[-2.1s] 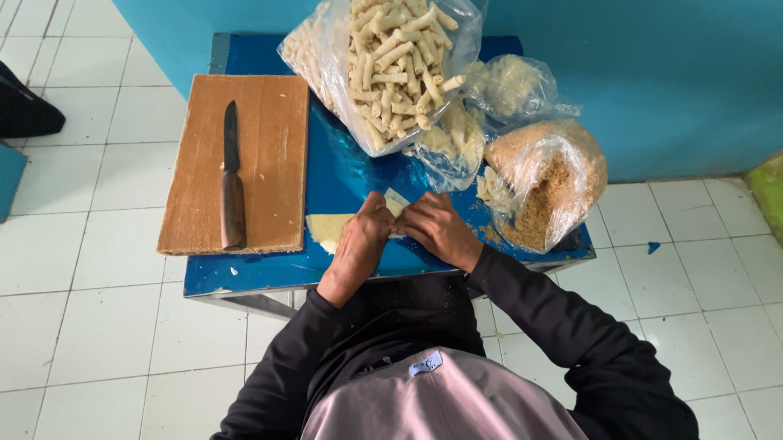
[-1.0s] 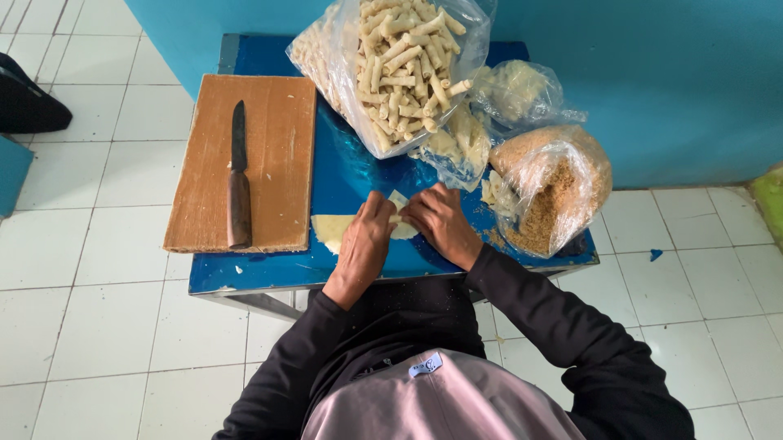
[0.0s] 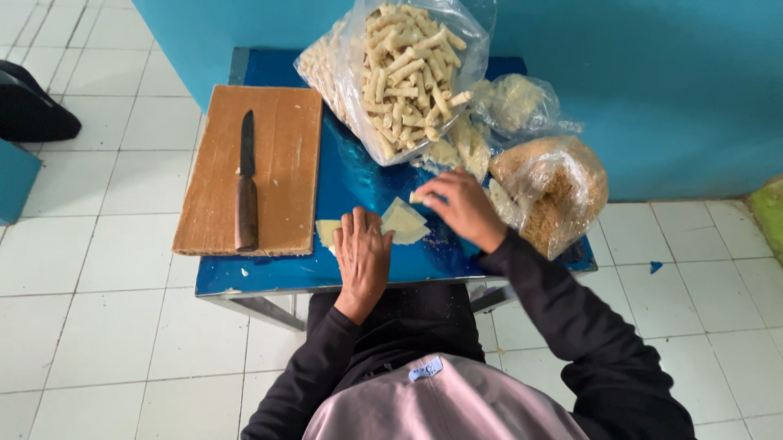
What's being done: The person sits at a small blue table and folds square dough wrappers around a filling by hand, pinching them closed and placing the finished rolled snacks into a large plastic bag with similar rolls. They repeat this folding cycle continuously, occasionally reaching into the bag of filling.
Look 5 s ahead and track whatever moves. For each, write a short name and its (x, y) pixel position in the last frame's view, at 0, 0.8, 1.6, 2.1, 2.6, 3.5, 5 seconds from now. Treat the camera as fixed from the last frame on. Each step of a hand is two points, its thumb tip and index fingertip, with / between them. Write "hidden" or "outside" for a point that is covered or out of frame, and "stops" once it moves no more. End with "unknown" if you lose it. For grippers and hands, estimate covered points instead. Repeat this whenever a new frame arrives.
left hand: (392, 235)/(378, 224) (381, 233)/(385, 223) (389, 224)/(383, 207) (394, 238)/(391, 214) (395, 238)/(394, 221) (394, 226)/(395, 223) (396, 223)/(393, 217)
right hand: (419, 196)/(418, 189) (531, 219)/(535, 224) (394, 232)/(400, 227) (453, 243)/(410, 231) (426, 231)/(431, 229) (408, 219)/(412, 219) (404, 221)/(405, 214)

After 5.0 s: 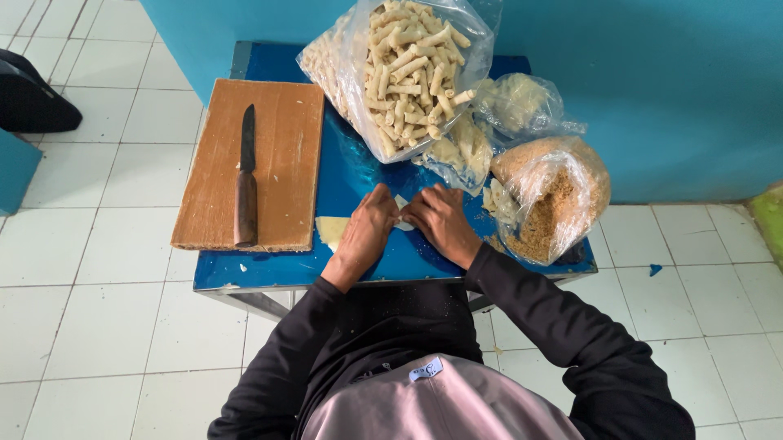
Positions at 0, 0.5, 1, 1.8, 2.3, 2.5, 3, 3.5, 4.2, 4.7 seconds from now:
thin dough wrapper for a snack roll: hidden (402, 220) (402, 220) (423, 199) (406, 237) (404, 237) (400, 235) (406, 237) (403, 237) (402, 232)
left hand: (397, 221)/(394, 215) (388, 209)/(391, 204) (386, 217)/(376, 209) (415, 197)/(407, 201) (389, 237)/(383, 231) (386, 241)/(381, 224) (390, 239)/(385, 218) (395, 257)/(392, 227) (403, 259)/(403, 233) (396, 233)/(399, 231)
right hand: (405, 219)/(406, 213) (428, 219)/(405, 209) (399, 205)/(400, 199) (534, 201)/(522, 201) (536, 237)/(532, 236) (536, 230)/(534, 236) (406, 238)/(400, 235) (423, 243)/(426, 231) (417, 250)/(412, 239) (409, 230)/(413, 229)

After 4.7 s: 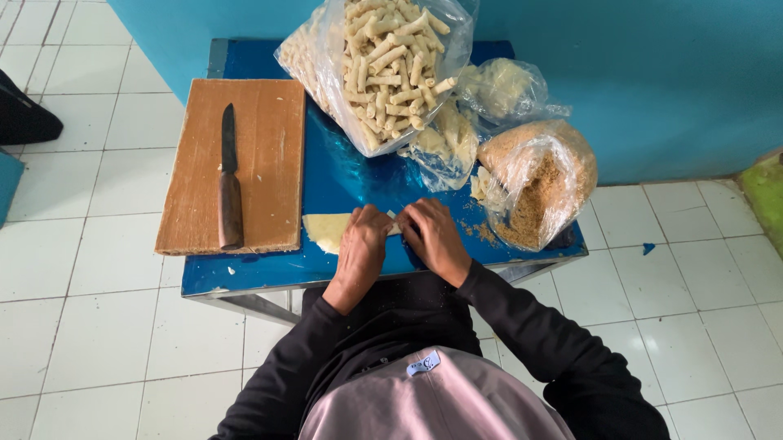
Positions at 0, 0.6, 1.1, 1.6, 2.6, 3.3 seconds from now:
thin dough wrapper for a snack roll: (393, 225) (393, 228) (393, 225) (398, 223) (394, 206) hidden
stack of pale yellow dough wrappers: (325, 231) (325, 231) (325, 231) (325, 231) (336, 231) (397, 214)
left hand: (387, 226)/(389, 224) (392, 227)/(390, 223) (393, 229)/(390, 223) (388, 226)/(389, 216) (332, 224)/(324, 209) (387, 205)/(386, 199)
right hand: (400, 223)/(404, 221) (397, 237)/(400, 230) (397, 230)/(400, 225) (401, 227)/(404, 219) (397, 206)/(398, 200) (420, 221)/(421, 201)

